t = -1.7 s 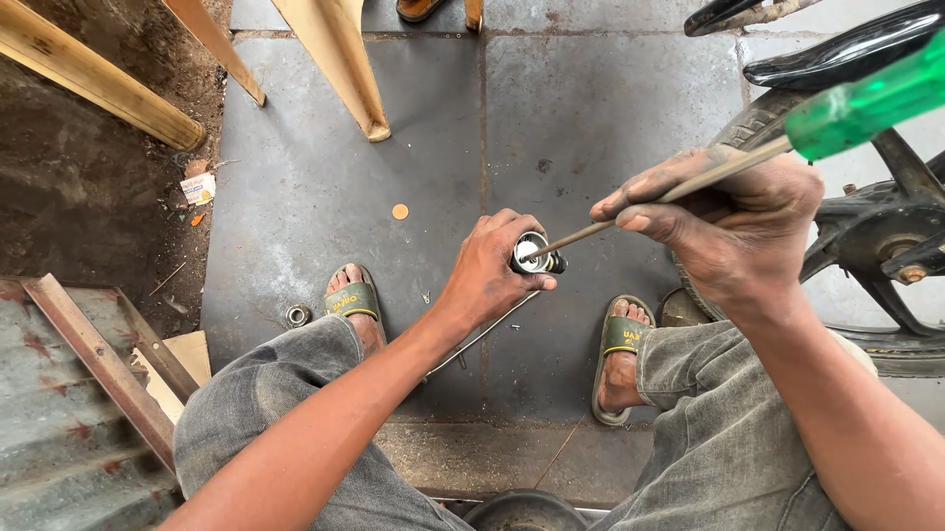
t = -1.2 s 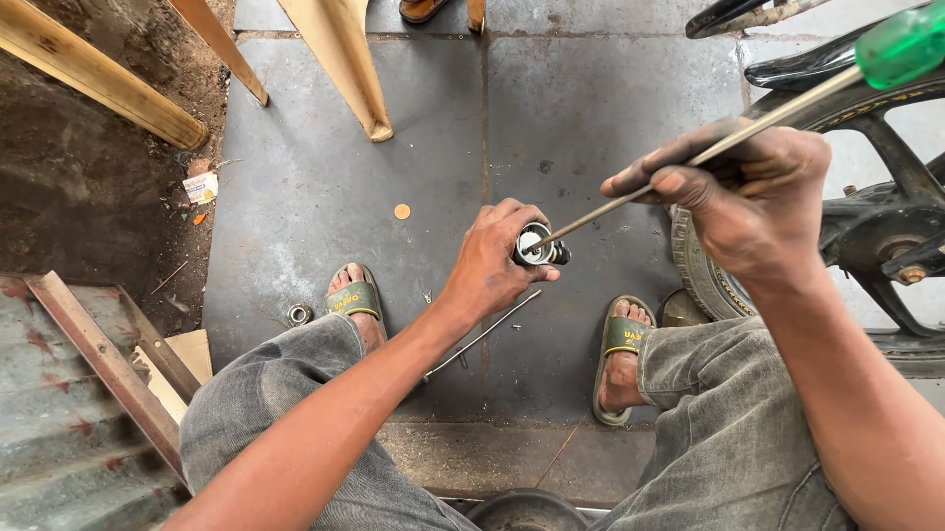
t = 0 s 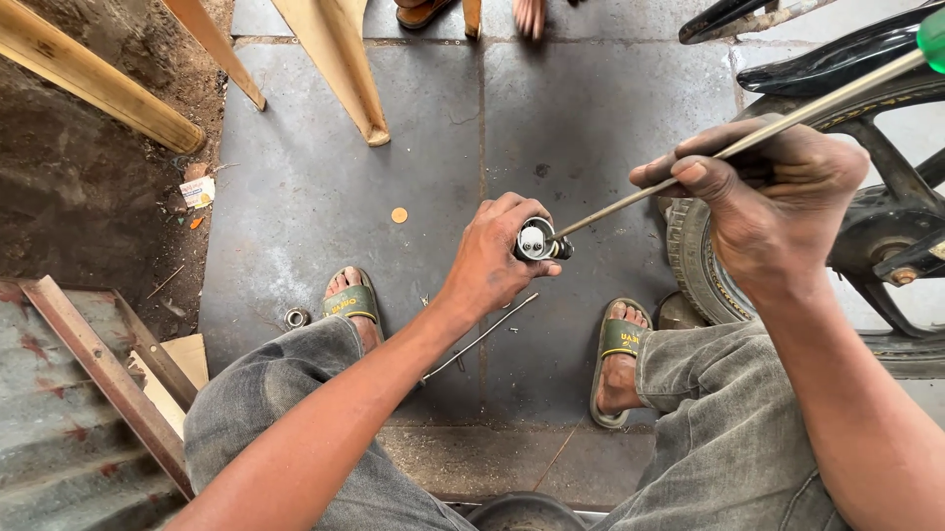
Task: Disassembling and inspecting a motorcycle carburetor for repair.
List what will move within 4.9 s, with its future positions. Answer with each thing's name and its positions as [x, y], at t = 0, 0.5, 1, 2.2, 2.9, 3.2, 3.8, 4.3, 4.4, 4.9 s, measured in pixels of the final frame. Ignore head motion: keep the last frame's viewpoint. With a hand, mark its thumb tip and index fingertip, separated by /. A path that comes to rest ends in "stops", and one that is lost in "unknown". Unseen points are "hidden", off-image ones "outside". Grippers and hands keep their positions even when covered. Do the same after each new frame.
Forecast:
metal carburetor body: [539, 240] [539, 241] [538, 238] [535, 241] [528, 239] [529, 246] [535, 267] [527, 280] [528, 281] [514, 261]
long green-handled screwdriver: [775, 131] [764, 129] [765, 131] [738, 111] [772, 105] [830, 77] [802, 113] [758, 125] [762, 122] [798, 73]
left hand: [560, 277]/[547, 227] [561, 279]/[547, 228] [560, 276]/[546, 224] [556, 277]/[542, 226] [549, 274]/[533, 226] [550, 281]/[528, 226] [554, 301]/[544, 255] [538, 317]/[534, 267] [539, 317]/[534, 266] [531, 296]/[521, 238]
right hand: [675, 156]/[680, 151] [663, 160]/[671, 156] [662, 160]/[670, 161] [621, 170]/[624, 156] [697, 116]/[697, 64] [814, 143]/[843, 19] [827, 104]/[839, 46] [891, 63]/[848, 52] [891, 62]/[850, 45] [898, 8]/[923, 12]

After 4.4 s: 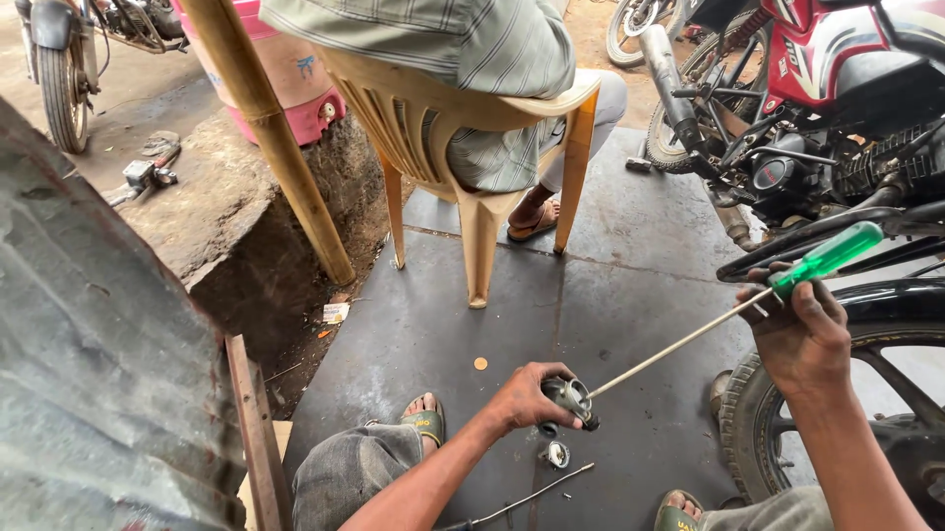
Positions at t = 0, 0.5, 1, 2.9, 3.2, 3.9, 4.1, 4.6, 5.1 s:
metal carburetor body: [570, 398] [563, 377] [559, 323] [573, 336] [575, 325] [578, 316] stops
long green-handled screwdriver: [738, 310] [754, 284] [756, 268] hidden [801, 334] [637, 329] [636, 327] [652, 322] [642, 325]
left hand: [576, 428]/[576, 389] [572, 405]/[570, 362] [567, 347]/[561, 305] [582, 354]/[584, 319] [586, 351]/[582, 310] [601, 346]/[586, 297] [601, 344]/[586, 295] [604, 346]/[592, 297] [602, 347]/[591, 300]
right hand: [806, 288]/[784, 276] [800, 260]/[816, 265] [854, 246]/[823, 226] unknown

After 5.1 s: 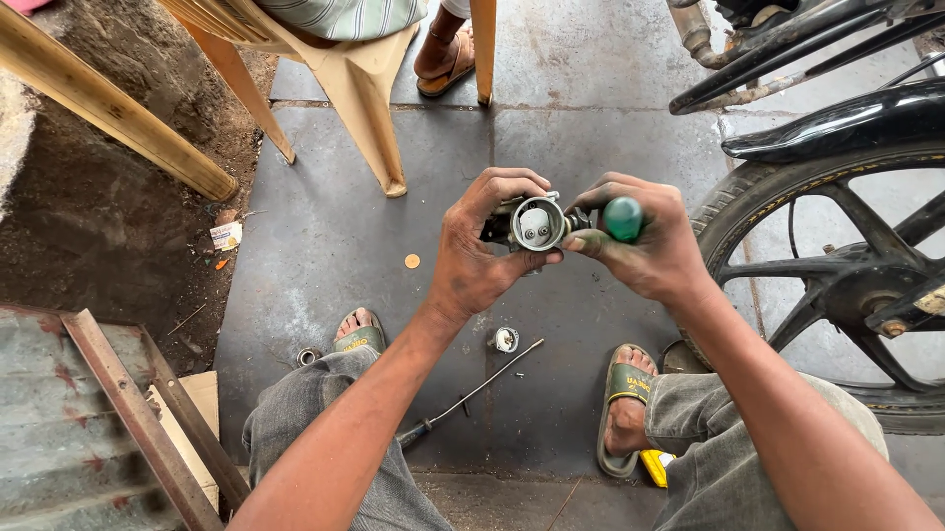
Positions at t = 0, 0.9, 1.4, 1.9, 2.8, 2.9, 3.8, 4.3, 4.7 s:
metal carburetor body: [534, 224] [534, 224] [533, 225] [546, 231] [482, 227] [470, 220] [365, 198] [362, 192] [364, 190]
long green-handled screwdriver: [622, 220] [633, 242] [625, 242] [659, 237] [616, 233] [622, 234] [626, 203] [569, 288] [564, 291]
left hand: [570, 261]/[548, 198] [566, 269]/[545, 202] [570, 262]/[550, 202] [560, 286]/[536, 157] [478, 192]/[488, 197] [465, 184]/[475, 191] [353, 154]/[368, 174] [356, 149]/[336, 168] [361, 150]/[340, 168]
right hand: [560, 245]/[571, 214] [569, 246]/[575, 215] [563, 235]/[577, 231] [579, 244]/[589, 209] [566, 240]/[593, 217] [582, 238]/[605, 228] [705, 314]/[697, 279] [645, 350]/[624, 303] [638, 349]/[616, 304]

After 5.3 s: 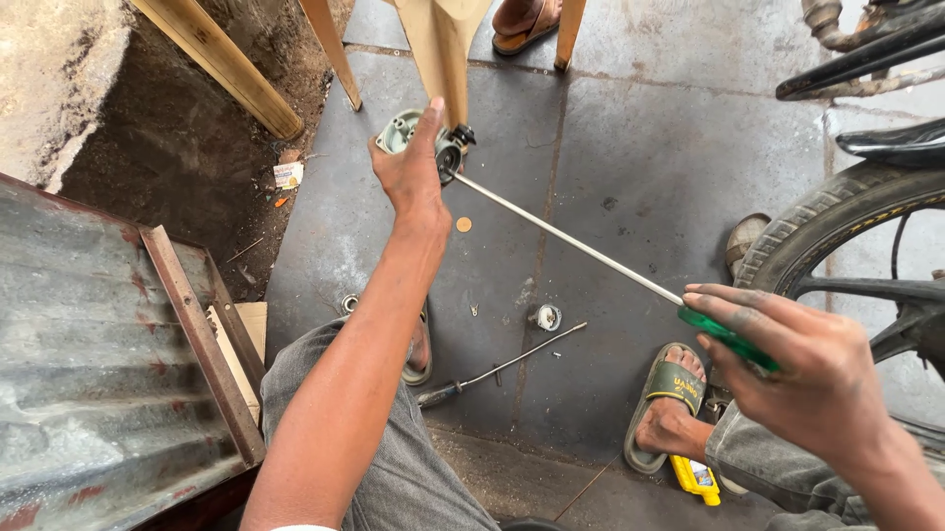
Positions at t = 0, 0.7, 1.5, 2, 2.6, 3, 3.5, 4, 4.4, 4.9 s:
metal carburetor body: [428, 146] [417, 132] [393, 124] [393, 125] [401, 127] [396, 126] [398, 128] [405, 128] [402, 121] [400, 114]
long green-handled screwdriver: [628, 273] [609, 284] [607, 273] [593, 284] [601, 280] [600, 285] [577, 284] [579, 291] [586, 316] [597, 285]
left hand: [438, 99]/[406, 118] [438, 95]/[403, 115] [409, 85]/[371, 97] [413, 86]/[372, 92] [418, 90]/[377, 101] [413, 91]/[380, 103] [416, 90]/[377, 103] [434, 96]/[391, 113] [410, 84]/[381, 93] [423, 77]/[370, 89]
right hand: [705, 339]/[692, 300] [681, 326]/[676, 304] [687, 352]/[677, 298] [671, 341]/[659, 318] [678, 357]/[671, 304] [683, 340]/[653, 320] [647, 362]/[633, 321] [648, 370]/[630, 328] [644, 369]/[627, 348] [670, 365]/[652, 328]

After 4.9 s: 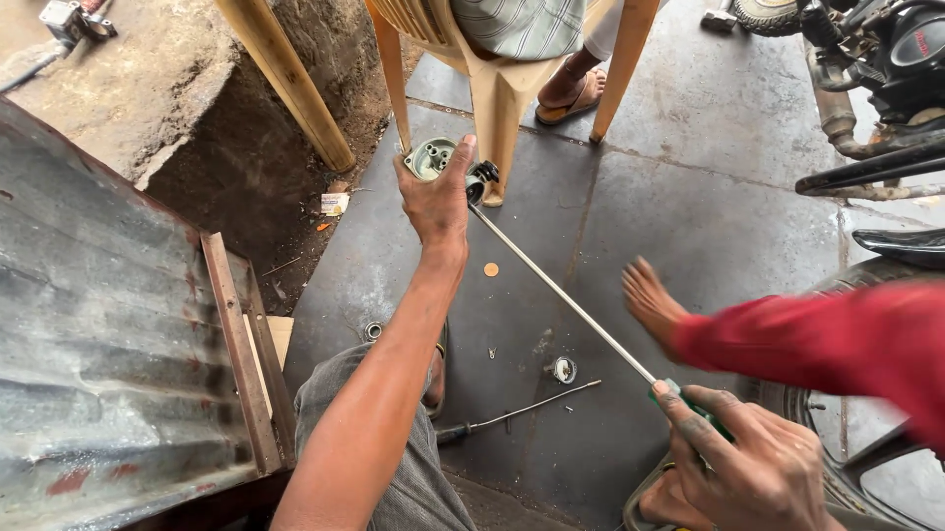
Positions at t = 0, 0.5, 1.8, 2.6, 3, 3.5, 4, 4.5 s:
long green-handled screwdriver: [610, 339] [591, 343] [599, 341] [628, 320] [628, 318] [622, 335] [619, 338] [644, 332]
left hand: [473, 139]/[424, 143] [453, 137]/[429, 144] [469, 139]/[433, 140] [471, 136]/[426, 138] [479, 138]/[427, 140] [481, 141]/[422, 142] [487, 143]/[448, 142] [480, 146]/[432, 150]
right hand: [674, 424]/[660, 385] [657, 418]/[654, 375] [665, 397]/[639, 378] [686, 398]/[684, 346] [686, 398]/[686, 347] [699, 396]/[681, 374] [684, 424]/[677, 376] [700, 427]/[705, 364]

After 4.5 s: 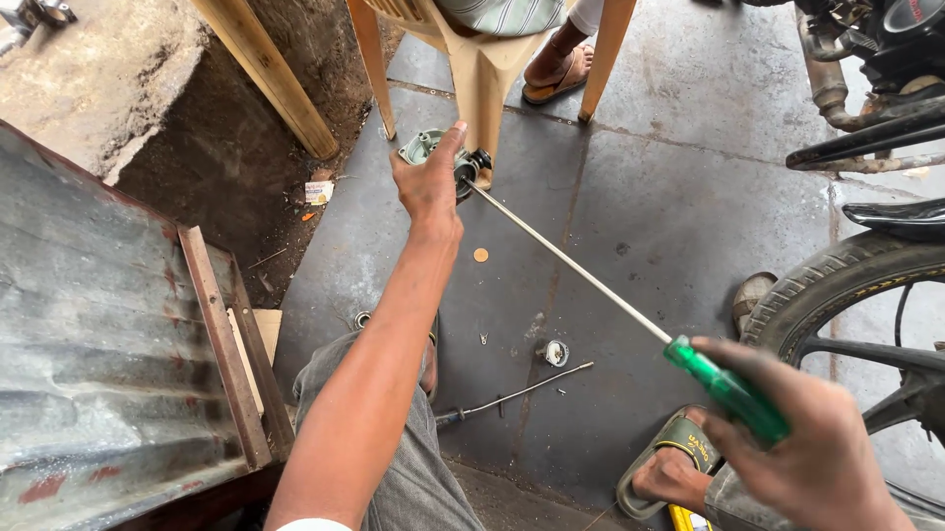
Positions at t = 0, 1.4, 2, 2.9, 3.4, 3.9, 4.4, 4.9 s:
metal carburetor body: [444, 158] [433, 151] [439, 160] [445, 169] [441, 171] [427, 159] [432, 152] [419, 154]
long green-handled screwdriver: [638, 316] [595, 318] [593, 320] [591, 322] [586, 328] [587, 316] [599, 304] [575, 310]
left hand: [465, 128]/[415, 135] [456, 126]/[413, 129] [459, 134]/[428, 136] [468, 136]/[432, 151] [467, 147]/[420, 155] [440, 120]/[414, 133] [462, 129]/[402, 140] [437, 119]/[396, 129]
right hand: [696, 409]/[701, 346] [664, 385]/[646, 365] [672, 400]/[654, 359] [638, 424]/[641, 365] [642, 412]/[636, 365] [661, 366]/[639, 360] [664, 384]/[650, 346] [649, 363]/[620, 346]

